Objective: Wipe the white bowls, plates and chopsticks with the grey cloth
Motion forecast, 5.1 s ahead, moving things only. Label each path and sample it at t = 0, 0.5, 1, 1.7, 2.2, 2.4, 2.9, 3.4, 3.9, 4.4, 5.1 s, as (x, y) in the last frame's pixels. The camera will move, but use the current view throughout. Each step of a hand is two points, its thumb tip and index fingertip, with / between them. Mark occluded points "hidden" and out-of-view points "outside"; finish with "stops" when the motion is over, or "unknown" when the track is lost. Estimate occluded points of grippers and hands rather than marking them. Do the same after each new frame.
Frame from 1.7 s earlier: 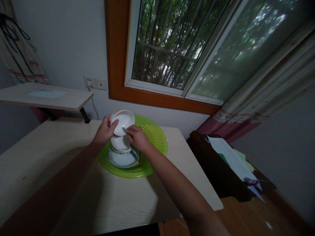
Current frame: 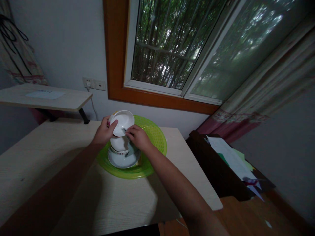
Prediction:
white bowl: (122, 123) (123, 125) (126, 126) (123, 129) (123, 136) (123, 137) (124, 140) (121, 140) (121, 139) (122, 139) (128, 133)
white bowl: (120, 144) (120, 144) (120, 144) (120, 144) (120, 144) (120, 144) (120, 144) (120, 144) (120, 144) (121, 154) (124, 147)
grey cloth: (125, 131) (126, 127) (129, 152) (141, 131) (142, 134) (144, 134) (144, 143) (143, 144) (143, 144) (146, 137) (146, 137)
left hand: (117, 121)/(114, 117) (119, 122)/(117, 119) (122, 125)/(120, 120) (117, 121)/(119, 118) (121, 125)/(121, 125) (121, 126)/(121, 127) (122, 129)/(122, 131) (123, 128)/(122, 130) (122, 127)/(122, 128) (124, 130)/(123, 133) (122, 124)/(125, 126)
right hand: (126, 134)/(125, 135) (129, 132)/(126, 132) (125, 139)/(119, 136) (150, 124)/(146, 125) (150, 127)/(145, 125) (151, 125)/(147, 123) (151, 132)/(149, 133) (148, 134)/(147, 134) (141, 132)/(139, 132) (128, 142)/(128, 138) (132, 138)/(130, 134)

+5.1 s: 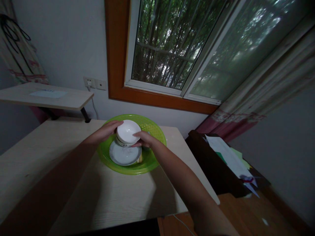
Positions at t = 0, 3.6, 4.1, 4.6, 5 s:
white patterned plate: (125, 152) (128, 130) stops
grey cloth: (146, 147) hidden (150, 121) (116, 125) (135, 124)
left hand: (123, 123)/(126, 125) (116, 123)/(118, 122) unknown
right hand: (133, 136)/(130, 132) (145, 149)/(142, 140) (154, 127)/(151, 125) (122, 131)/(116, 130) (140, 132)/(140, 133)

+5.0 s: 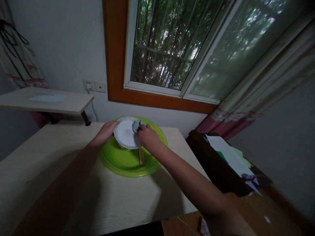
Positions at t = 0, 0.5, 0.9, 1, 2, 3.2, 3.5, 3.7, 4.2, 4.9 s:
grey cloth: (137, 126) (117, 131) (133, 122) (134, 124) (122, 122) (123, 120) (131, 124) (127, 135) (116, 127) (117, 142)
left hand: (121, 123)/(122, 126) (120, 122)/(120, 124) (120, 121)/(123, 123) (119, 121)/(121, 123) (121, 121)/(123, 122) (120, 120)/(123, 122) (116, 119)/(119, 121) (115, 119)/(119, 120) (119, 119)/(120, 121) (116, 118)/(118, 121)
right hand: (141, 134)/(141, 135) (123, 138)/(116, 135) (134, 131)/(136, 129) (136, 132)/(139, 132) (128, 129)/(124, 123) (128, 127)/(126, 124) (135, 131)/(137, 132) (130, 138)/(134, 140) (122, 129)/(119, 123) (123, 143)/(122, 145)

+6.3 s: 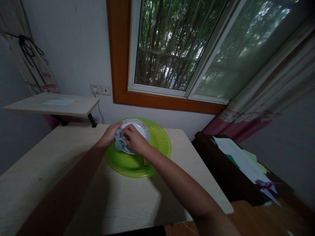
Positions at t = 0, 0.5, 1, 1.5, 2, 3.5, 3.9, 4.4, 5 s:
grey cloth: (120, 141) (128, 128) (132, 143) (121, 137) (141, 135) (138, 137) (124, 144) (127, 127) (134, 143)
right hand: (123, 139)/(121, 136) (135, 128)/(134, 127) (138, 147)/(137, 145) (126, 137)/(119, 134) (146, 135)/(144, 135) (145, 138)/(144, 137) (130, 146)/(125, 146) (133, 128)/(129, 125) (140, 144)/(137, 144)

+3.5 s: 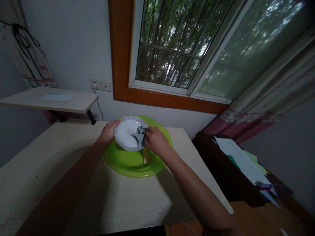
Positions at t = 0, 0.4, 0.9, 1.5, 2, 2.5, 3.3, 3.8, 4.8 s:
grey cloth: (139, 136) (124, 143) (127, 125) (134, 142) (116, 137) (126, 122) (127, 142) (119, 135) (132, 143)
right hand: (146, 137)/(144, 135) (130, 145)/(125, 145) (133, 126)/(129, 123) (140, 143)/(137, 143) (120, 134)/(114, 133) (129, 130)/(128, 120) (133, 146)/(133, 146) (123, 139)/(118, 132) (140, 146)/(138, 148)

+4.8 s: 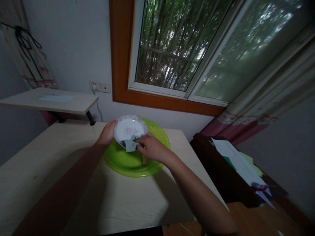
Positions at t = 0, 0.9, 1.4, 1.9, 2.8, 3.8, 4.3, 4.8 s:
white patterned plate: (131, 131) (133, 135) (130, 132) (130, 130) (133, 135) (135, 134) (140, 130) (141, 129)
grey cloth: (130, 144) (120, 129) (136, 129) (156, 125) (148, 124) (151, 146) (152, 145) (160, 127)
left hand: (119, 121)/(121, 124) (123, 122)/(126, 122) (120, 121)/(122, 122) (118, 120)/(121, 121) (121, 121)/(124, 123) (123, 121)/(128, 122) (131, 131)/(131, 125) (130, 131)/(129, 125)
right hand: (138, 147)/(136, 148) (126, 135)/(123, 125) (142, 134)/(140, 130) (165, 124)/(164, 125) (148, 126)/(148, 129) (145, 136)/(145, 136) (149, 134)/(148, 134) (151, 130)/(150, 129)

